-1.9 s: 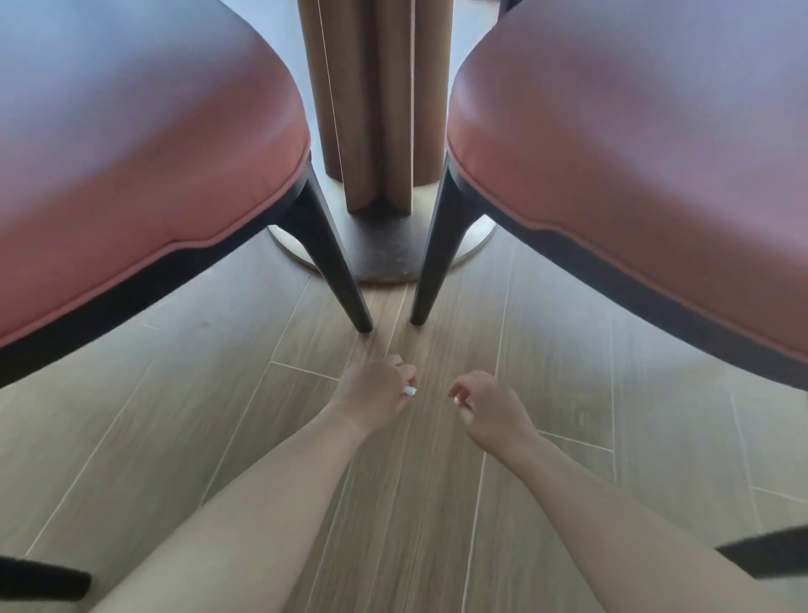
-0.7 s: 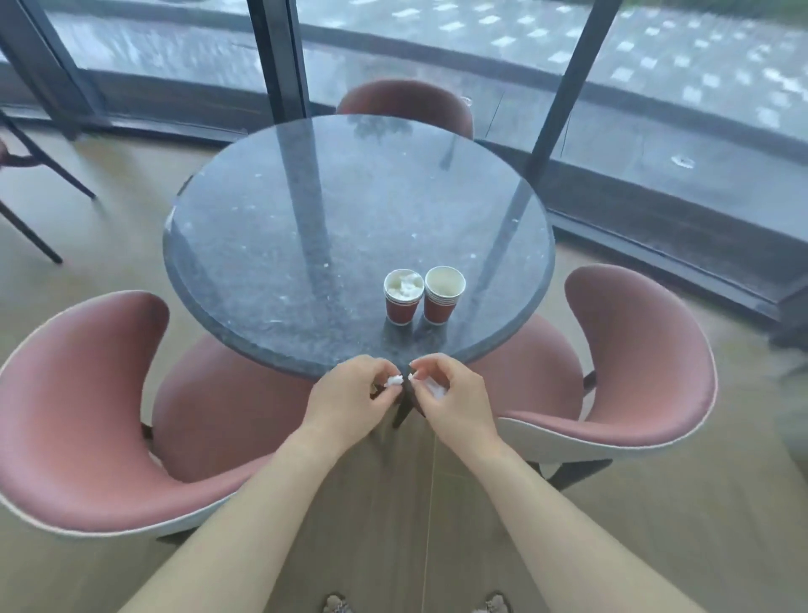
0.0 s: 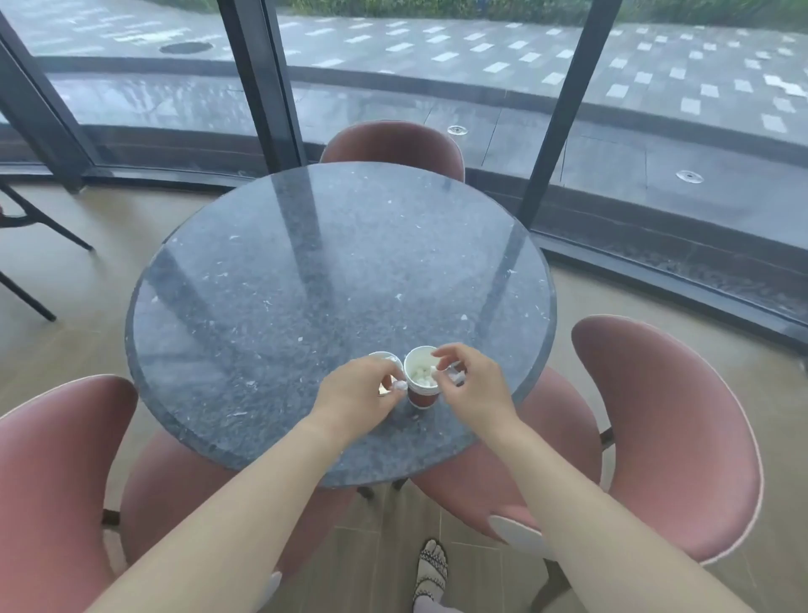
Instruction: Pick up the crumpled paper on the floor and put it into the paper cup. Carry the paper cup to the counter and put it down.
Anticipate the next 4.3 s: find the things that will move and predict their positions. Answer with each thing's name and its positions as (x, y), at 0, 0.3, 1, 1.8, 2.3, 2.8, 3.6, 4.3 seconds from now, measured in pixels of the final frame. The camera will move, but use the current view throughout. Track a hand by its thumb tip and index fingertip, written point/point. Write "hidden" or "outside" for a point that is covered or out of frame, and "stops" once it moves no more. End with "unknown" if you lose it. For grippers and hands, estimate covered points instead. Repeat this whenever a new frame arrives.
small crumpled white paper: (399, 386) (414, 360) hidden hidden hidden hidden hidden hidden
crumpled white paper: (451, 377) (441, 360) (433, 367) hidden hidden hidden hidden hidden
stack of red paper cups: (384, 372) (384, 372) (384, 372) (392, 377) (479, 398) (646, 608) hidden hidden
stack of red paper cups: (423, 377) (423, 377) (423, 377) (437, 375) (530, 424) outside hidden hidden
left hand: (403, 381)/(402, 382) (417, 356)/(415, 353) (406, 368)/(411, 356) (389, 364)/(393, 358) (482, 385)/(493, 377) (668, 606)/(691, 612) unknown
right hand: (437, 372)/(430, 358) (433, 370)/(431, 337) (433, 376)/(427, 358) (441, 376)/(444, 379) (529, 432)/(540, 408) outside unknown

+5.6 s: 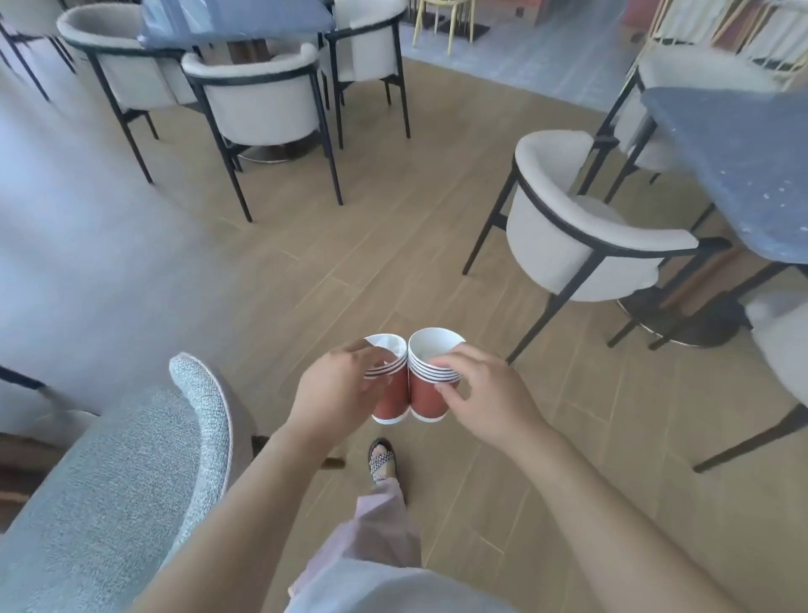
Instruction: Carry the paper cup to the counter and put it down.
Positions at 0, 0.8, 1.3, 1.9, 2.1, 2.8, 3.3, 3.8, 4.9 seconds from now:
stack of red paper cups: (389, 379) (406, 116) (428, 61) (449, 8) outside outside outside outside outside
stack of red paper cups: (432, 375) (429, 117) (447, 60) (463, 6) outside outside outside outside outside
left hand: (381, 375)/(392, 361) (402, 111)/(410, 107) (423, 60)/(430, 56) (444, 7)/(450, 5) outside outside outside outside outside
right hand: (443, 382)/(431, 365) (435, 122)/(430, 112) (452, 64)/(448, 55) (467, 10)/(464, 2) (473, 2)/outside outside outside outside outside

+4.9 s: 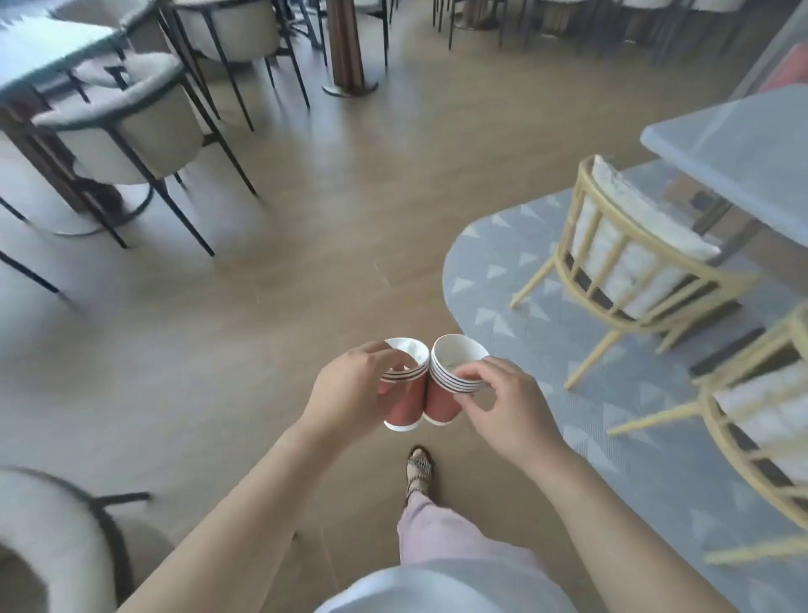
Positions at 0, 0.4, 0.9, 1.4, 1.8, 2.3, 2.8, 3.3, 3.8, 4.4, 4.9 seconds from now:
stack of red paper cups: (405, 386) (415, 190) (451, 72) (500, 28) (516, 5) outside outside outside outside outside outside
stack of red paper cups: (449, 380) (447, 189) (473, 71) (517, 29) (533, 7) outside outside outside outside outside outside
left hand: (400, 383)/(415, 367) (412, 183)/(420, 178) (447, 70)/(454, 68) (497, 26)/(505, 23) (512, 3)/(519, 1) outside outside outside outside outside outside
right hand: (459, 397)/(454, 379) (454, 202)/(450, 190) (475, 80)/(473, 71) (519, 35)/(518, 27) (537, 9)/(535, 4) outside outside outside outside outside outside

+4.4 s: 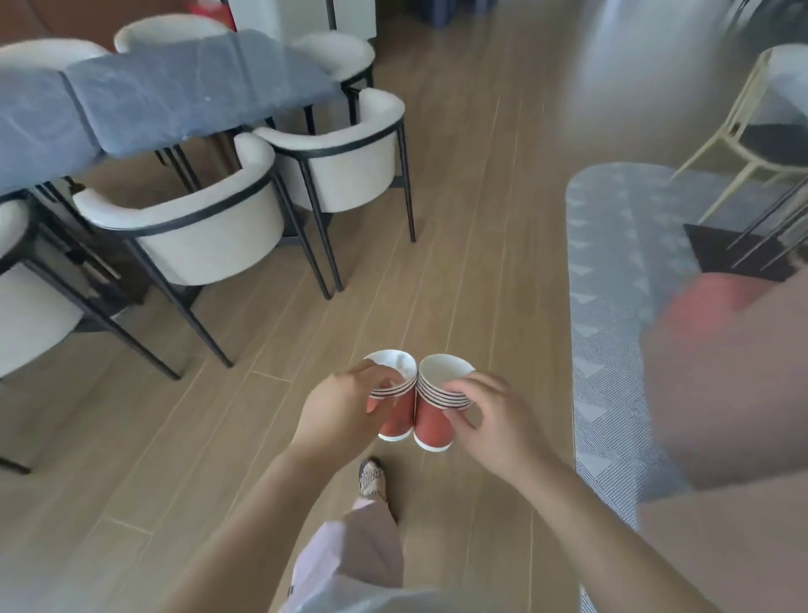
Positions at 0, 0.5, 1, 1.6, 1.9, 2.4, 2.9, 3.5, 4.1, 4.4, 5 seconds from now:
stack of red paper cups: (395, 396) (409, 181) (468, 100) (474, 42) (480, 16) outside outside outside outside outside outside
stack of red paper cups: (439, 403) (435, 187) (487, 108) (489, 42) (494, 18) outside outside outside outside outside outside
left hand: (390, 397)/(401, 386) (405, 180)/(414, 176) (467, 99)/(473, 98) (472, 41)/(476, 39) (478, 15)/(482, 12) outside outside outside outside outside outside
right hand: (449, 412)/(441, 389) (442, 193)/(440, 180) (490, 112)/(489, 104) (492, 44)/(491, 38) (497, 21)/(497, 16) outside outside outside outside outside outside

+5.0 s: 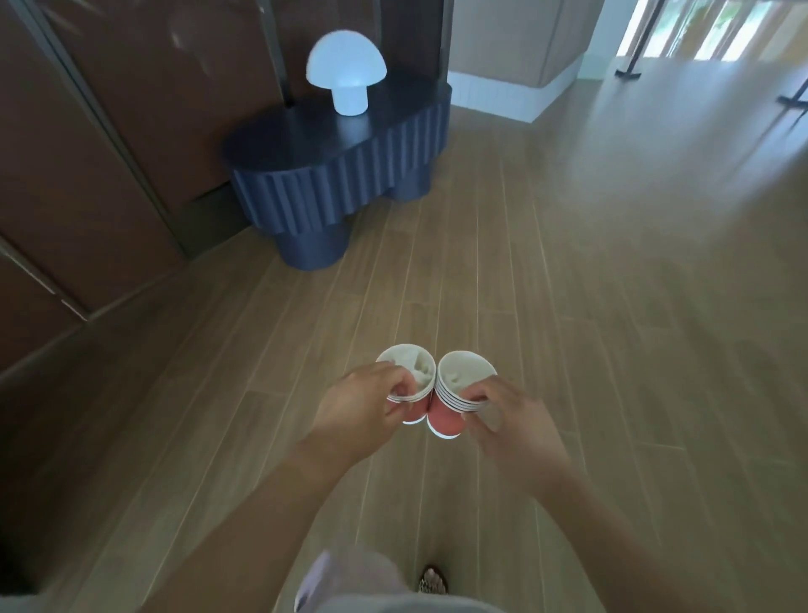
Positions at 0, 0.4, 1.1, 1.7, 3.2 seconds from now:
stack of red paper cups: (409, 384) (369, 248) (343, 117) (332, 79) (291, 113)
stack of red paper cups: (457, 394) (399, 249) (363, 123) (349, 81) (304, 107)
left hand: (404, 404)/(409, 397) (371, 248)/(374, 245) (346, 116)/(346, 120) (332, 84)/(335, 83) (291, 114)/(293, 115)
right hand: (471, 414)/(464, 400) (405, 256)/(401, 245) (369, 128)/(365, 122) (354, 88)/(352, 81) (311, 111)/(308, 109)

